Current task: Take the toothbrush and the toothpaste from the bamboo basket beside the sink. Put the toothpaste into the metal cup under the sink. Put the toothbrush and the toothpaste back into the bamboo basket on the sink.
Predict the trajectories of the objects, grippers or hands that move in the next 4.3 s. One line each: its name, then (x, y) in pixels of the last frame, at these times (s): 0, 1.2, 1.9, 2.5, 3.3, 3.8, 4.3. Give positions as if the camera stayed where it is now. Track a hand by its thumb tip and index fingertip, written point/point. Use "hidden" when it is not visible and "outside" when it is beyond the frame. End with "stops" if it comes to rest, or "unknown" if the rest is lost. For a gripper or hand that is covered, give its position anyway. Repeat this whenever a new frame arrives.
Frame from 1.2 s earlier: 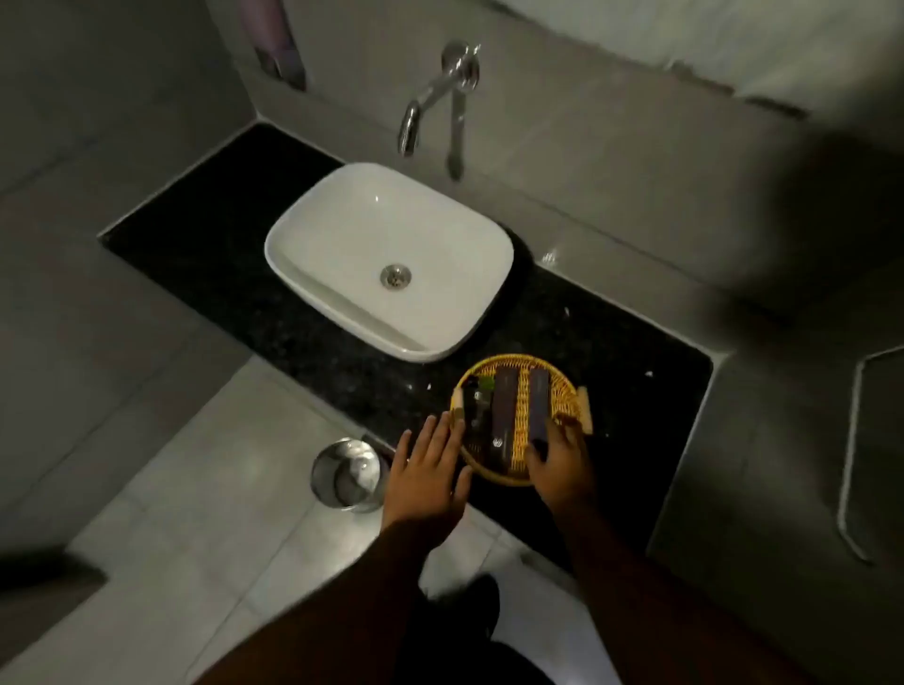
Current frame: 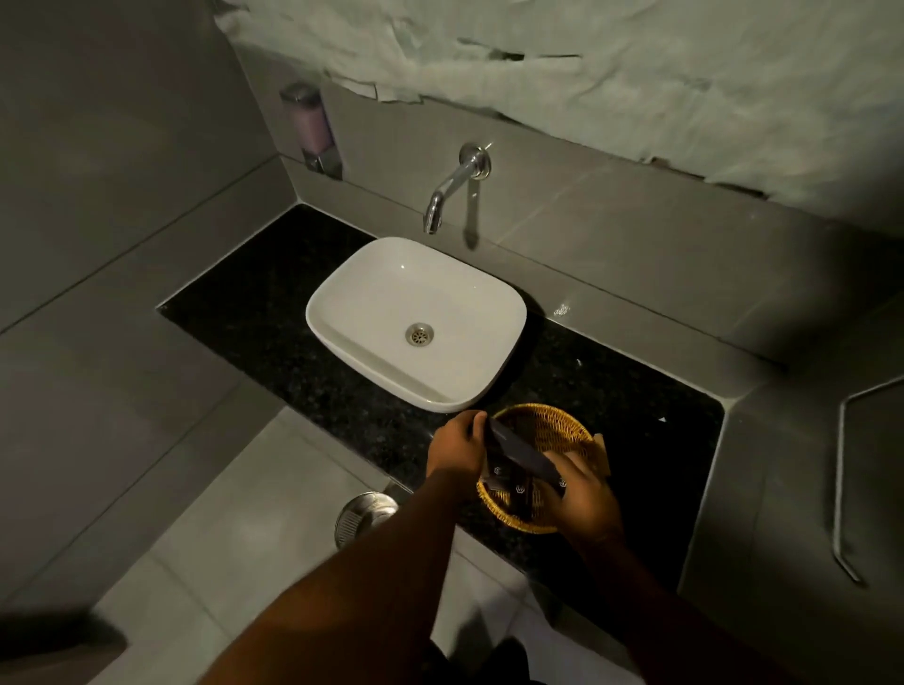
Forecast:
dark slim cardboard box: (523, 452) (513, 435) (438, 434) (374, 445) (332, 535) (359, 530) (382, 526)
white toothbrush: hidden hidden hidden hidden (435, 511) (455, 549) (495, 533)
left hand: (481, 415)/(486, 418) (525, 457)/(521, 427) (488, 467)/(482, 446) (452, 497)/(436, 474) (301, 547)/(295, 542) (327, 523)/(310, 513) (468, 457)/(471, 467)
right hand: (539, 483)/(548, 463) (529, 403)/(520, 422) (495, 456)/(481, 479) (474, 489)/(473, 492) (470, 509)/(470, 537) (483, 550)/(476, 576) (525, 528)/(524, 561)

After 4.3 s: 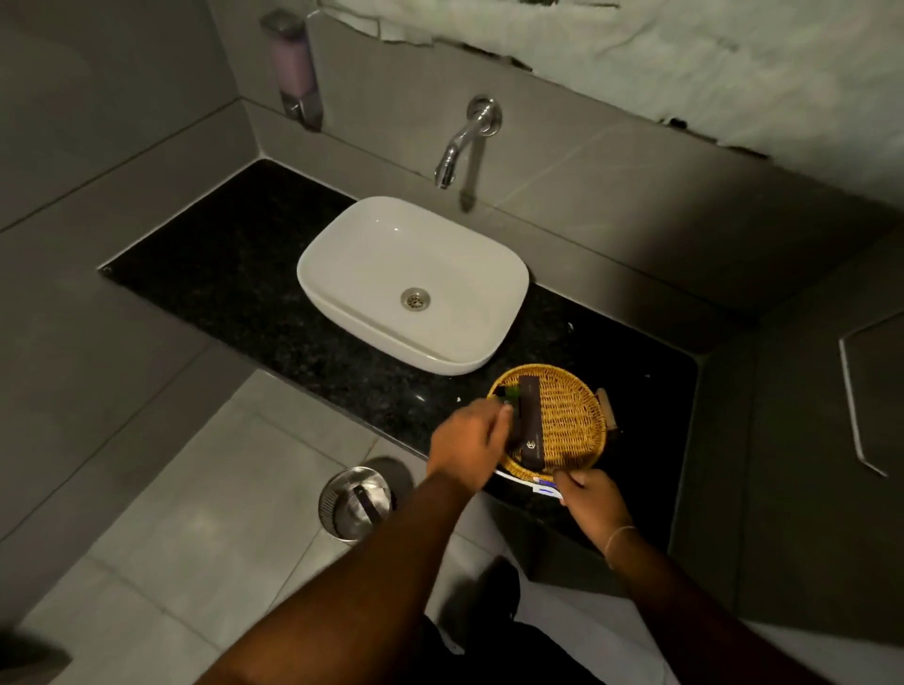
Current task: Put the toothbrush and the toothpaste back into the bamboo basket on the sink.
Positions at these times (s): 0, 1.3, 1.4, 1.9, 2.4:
white toothbrush: (525, 483) (554, 442) (552, 441) (561, 420) (562, 429)
left hand: (508, 409)/(505, 419) (558, 431)/(563, 432) (564, 427)/(568, 434) (560, 409)/(562, 414) (556, 409)/(556, 417)
right hand: (555, 475)/(558, 505) (594, 434)/(593, 436) (599, 432)/(595, 436) (591, 423)/(584, 433) (588, 439)/(584, 447)

